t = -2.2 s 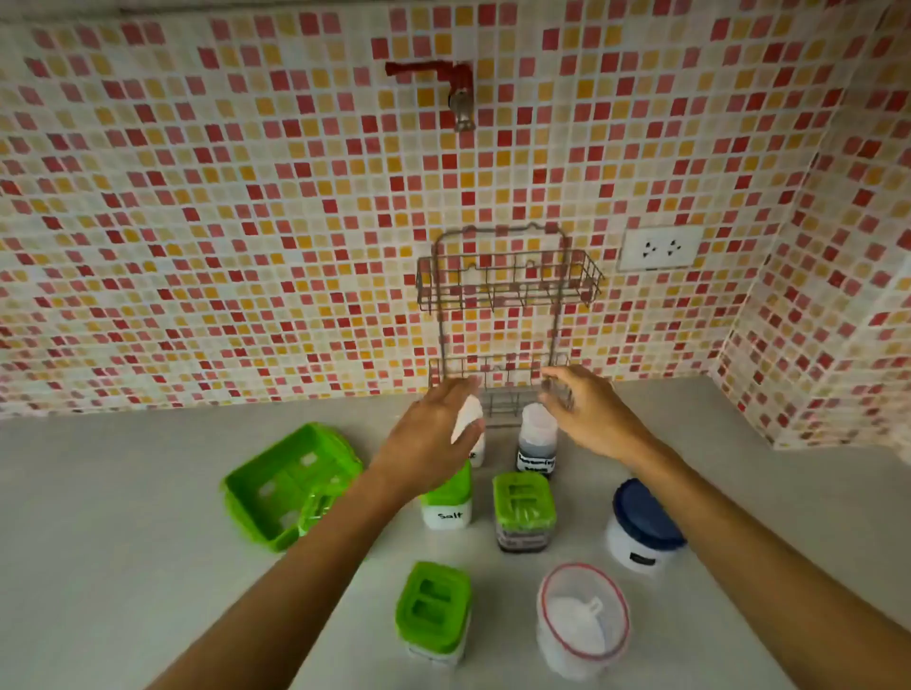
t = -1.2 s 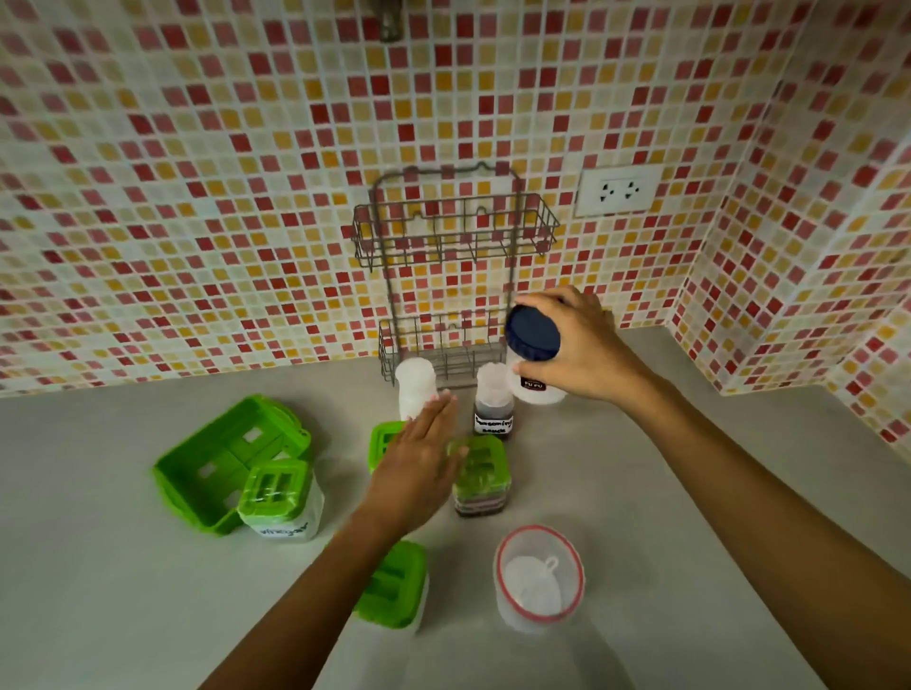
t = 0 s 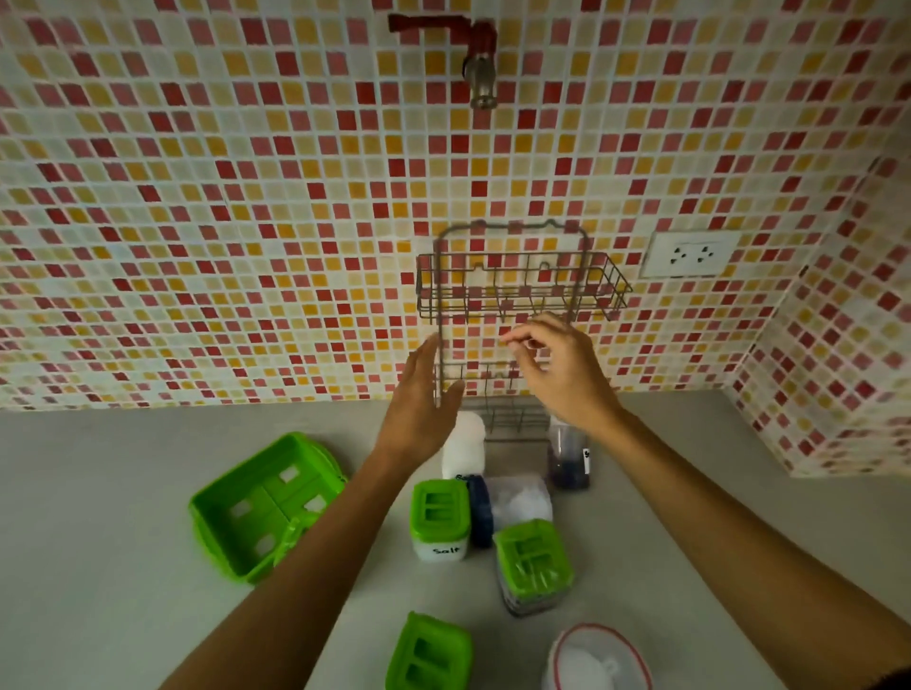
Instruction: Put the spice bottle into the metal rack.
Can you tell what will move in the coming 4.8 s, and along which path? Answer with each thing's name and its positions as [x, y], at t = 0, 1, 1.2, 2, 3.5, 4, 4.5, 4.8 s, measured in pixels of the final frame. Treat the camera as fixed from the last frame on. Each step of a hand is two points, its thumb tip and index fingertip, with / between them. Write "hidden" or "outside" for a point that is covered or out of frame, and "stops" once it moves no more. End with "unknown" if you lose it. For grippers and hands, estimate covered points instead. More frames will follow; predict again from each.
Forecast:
clear jar with dark blue lid: [510, 508] [505, 462] [506, 377] [454, 236] [452, 260] stops
clear jar with pink-rimmed lid: [596, 664] [596, 664] [596, 664] [596, 664] [596, 664] [571, 648] [543, 369] [534, 210]
left hand: [463, 382]/[434, 334] [450, 459]/[441, 422] [471, 385]/[466, 347] [473, 228]/[443, 191] [491, 611]/[482, 559] [481, 633]/[468, 600] [490, 476]/[469, 428] [477, 334]/[447, 287]
right hand: [512, 349]/[503, 343] [492, 508]/[493, 424] [490, 399]/[496, 338] [501, 283]/[493, 291] [563, 625]/[555, 559] outside/[550, 574] [531, 380]/[551, 296] [508, 209]/[546, 138]

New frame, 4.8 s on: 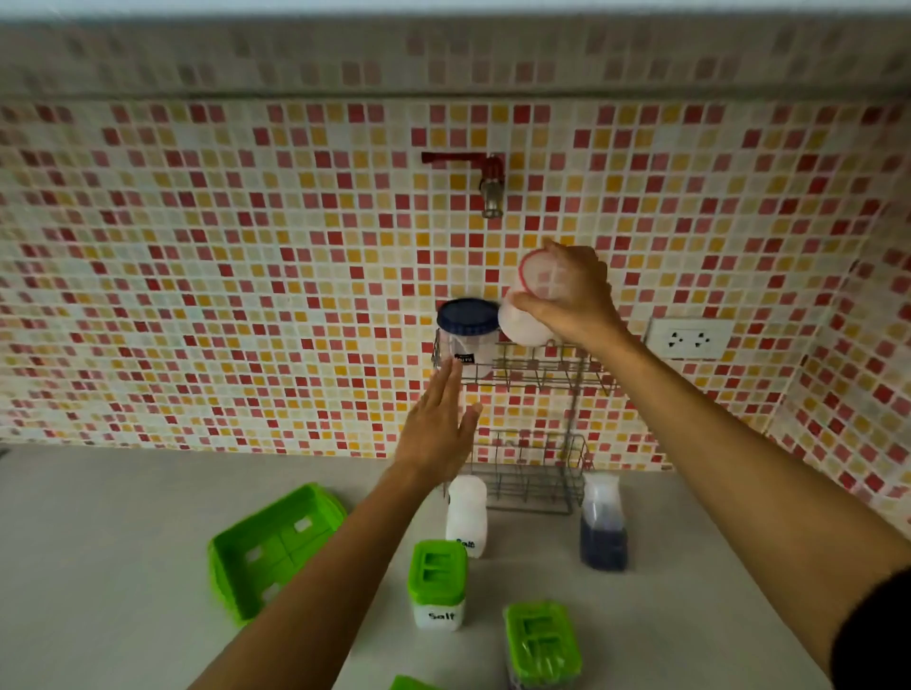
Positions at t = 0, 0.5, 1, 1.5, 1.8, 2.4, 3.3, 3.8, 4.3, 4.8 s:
clear jar with pink-rimmed lid: [534, 297] [519, 327] [523, 334] stops
white salt bottle: [467, 515] [467, 515] [467, 515] [467, 515] [472, 513] [464, 435] [463, 446] [462, 446] [459, 437] [458, 434]
bottle of dark sauce: [602, 522] [602, 522] [602, 522] [602, 522] [600, 520] [525, 435] [515, 452] [499, 442] [491, 438] [490, 436]
left hand: [480, 401]/[457, 358] [480, 406]/[458, 356] [473, 418]/[459, 358] [493, 507]/[473, 459] [485, 514]/[469, 470] [480, 436]/[458, 407] [476, 439]/[457, 408] [472, 442]/[459, 408] [466, 434]/[454, 399] [454, 435]/[455, 396]
right hand: [508, 296]/[543, 242] [489, 328]/[518, 290] [524, 340]/[529, 314] [595, 444]/[615, 430] [574, 494]/[591, 477] [505, 444]/[531, 411] [495, 424]/[522, 413] [489, 435]/[491, 411] [479, 429]/[488, 403] [492, 444]/[492, 402]

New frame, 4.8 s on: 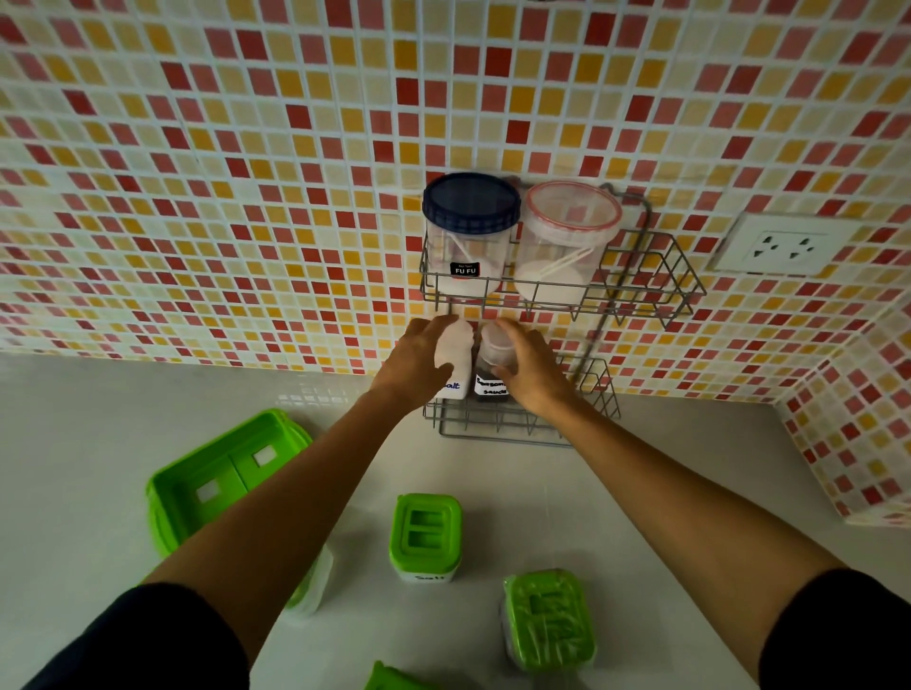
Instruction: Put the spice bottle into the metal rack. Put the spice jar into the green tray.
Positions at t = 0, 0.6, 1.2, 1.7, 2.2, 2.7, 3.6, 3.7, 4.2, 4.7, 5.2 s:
green plastic tray: [228, 479] [228, 479] [278, 478] [343, 466] [349, 438] [344, 444] [345, 449] [345, 449] [345, 449] [347, 449] [340, 459]
green-lidded salt jar: [426, 536] [420, 541] [374, 493] [354, 438] [358, 406] [326, 430] stops
green-lidded vinegar jar: [310, 583] [310, 583] [310, 583] [310, 583] [310, 583] [310, 583] [313, 397] [313, 398] [320, 405] [313, 404] [317, 397]
left hand: [450, 364]/[451, 312] [245, 500]/[222, 466] [219, 522]/[198, 487] [278, 468]/[273, 439] [289, 448]/[284, 421] [286, 460]/[281, 438] [272, 472]/[279, 457] [272, 472]/[279, 457] [272, 472]/[279, 456] [273, 471]/[278, 461] [276, 489]/[268, 459]
right hand: [496, 373]/[499, 319] [383, 570]/[399, 488] [374, 523]/[367, 433] [358, 455]/[347, 384] [374, 424]/[359, 359] [263, 625]/[269, 508] [305, 417]/[317, 348] [305, 418]/[318, 350] [311, 427]/[320, 359] [305, 427]/[323, 355] outside/[330, 618]

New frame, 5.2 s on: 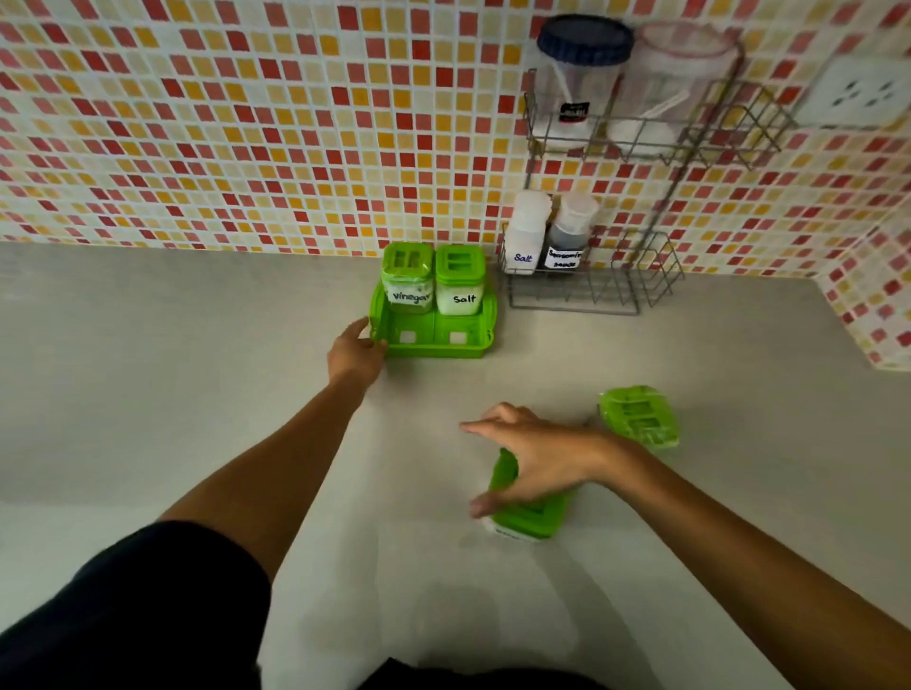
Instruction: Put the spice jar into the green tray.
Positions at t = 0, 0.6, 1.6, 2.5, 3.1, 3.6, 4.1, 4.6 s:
green plastic tray: [433, 322] [418, 324] [435, 321] [435, 321] [435, 321] [435, 321] [431, 306] [432, 289]
green-lidded sugar jar: [527, 499] [453, 352] [403, 307] stops
green-lidded jar of dark spice: [635, 420] [635, 420] [635, 420] [535, 356] [448, 299] [452, 289] stops
left hand: [383, 344]/[368, 323] [382, 359]/[375, 325] [370, 376]/[371, 324] [389, 385]/[376, 323] [383, 386]/[373, 321] [388, 378]/[373, 324] [384, 335]/[375, 317] [386, 317]/[376, 299]
right hand: [473, 513]/[460, 422] [450, 380]/[435, 299] [425, 326]/[426, 271] [516, 380]/[530, 325] [433, 328]/[439, 267] [440, 305]/[468, 265] [463, 304]/[465, 308] [462, 283]/[468, 293]

